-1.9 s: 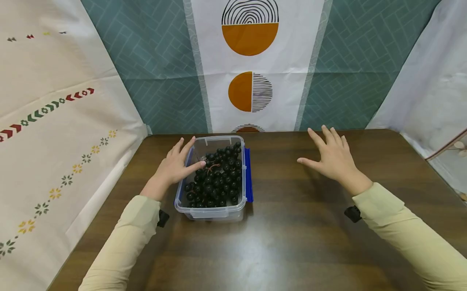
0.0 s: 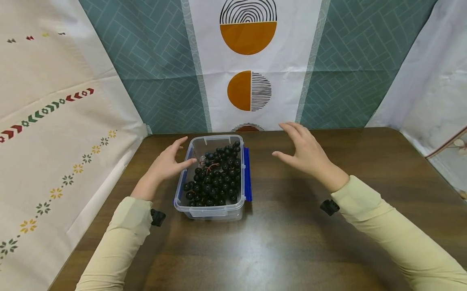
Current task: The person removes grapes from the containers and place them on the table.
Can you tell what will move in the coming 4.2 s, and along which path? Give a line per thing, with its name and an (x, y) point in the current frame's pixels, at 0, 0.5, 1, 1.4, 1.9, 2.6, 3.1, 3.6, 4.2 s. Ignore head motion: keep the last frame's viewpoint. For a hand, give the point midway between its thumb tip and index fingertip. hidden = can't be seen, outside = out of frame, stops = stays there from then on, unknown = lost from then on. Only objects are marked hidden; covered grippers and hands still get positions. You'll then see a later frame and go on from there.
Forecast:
left hand: (188, 148) (186, 149) (184, 151) (184, 153) (183, 156) (182, 159) stops
right hand: (275, 140) (265, 142) (253, 146) (244, 148) (236, 153) (227, 159) (224, 165) (223, 168) (223, 171)

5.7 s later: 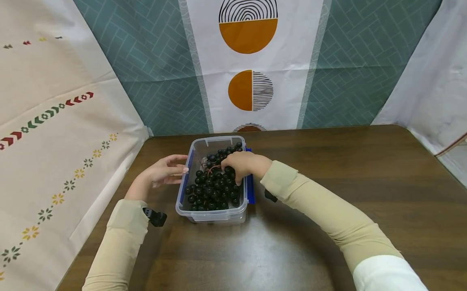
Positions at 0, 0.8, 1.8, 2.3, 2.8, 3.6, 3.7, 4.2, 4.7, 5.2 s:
bunch of dark grapes: (228, 179) (227, 179) (227, 178) (227, 177) (227, 176) (227, 173) (227, 173) (227, 171) stops
right hand: (227, 179) (227, 179) (226, 176) (225, 175) (224, 173) stops

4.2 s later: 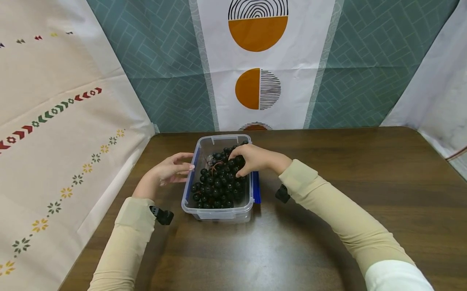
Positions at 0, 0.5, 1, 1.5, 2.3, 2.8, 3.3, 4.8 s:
bunch of dark grapes: (233, 170) (233, 169) (233, 168) (233, 167) (235, 166) (235, 165) (237, 164) (252, 162)
right hand: (231, 168) (230, 168) (228, 168) (227, 168) (228, 166) (230, 161) (232, 160) (254, 154)

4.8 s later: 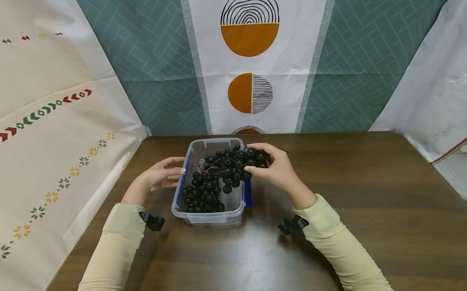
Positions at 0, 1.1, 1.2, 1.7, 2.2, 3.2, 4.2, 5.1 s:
bunch of dark grapes: (243, 165) (264, 153) (266, 152) (274, 147) (277, 149) (278, 155) (272, 160) (270, 162)
right hand: (245, 158) (269, 144) (271, 142) (280, 138) (281, 141) (279, 147) (274, 153) (272, 157)

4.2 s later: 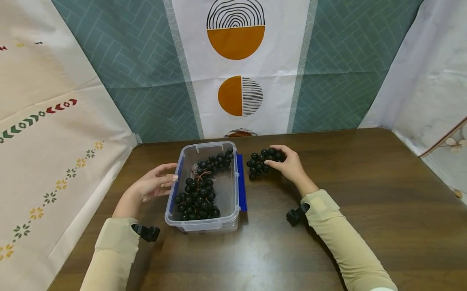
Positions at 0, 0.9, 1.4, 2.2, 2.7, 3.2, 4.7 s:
bunch of dark grapes: (265, 162) (263, 163) (264, 166) (259, 171) (262, 176) (262, 180) (259, 175)
right hand: (266, 154) (264, 159) (265, 164) (267, 167) (268, 170) (271, 171) (261, 169)

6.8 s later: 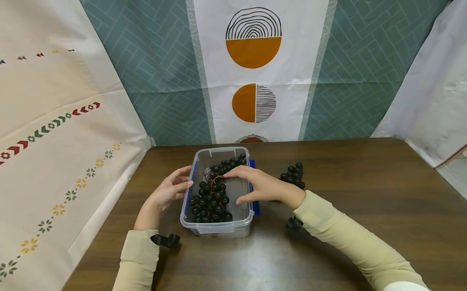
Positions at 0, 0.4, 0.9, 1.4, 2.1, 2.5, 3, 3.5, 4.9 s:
right hand: (228, 190) (222, 194) (215, 200) (213, 206) stops

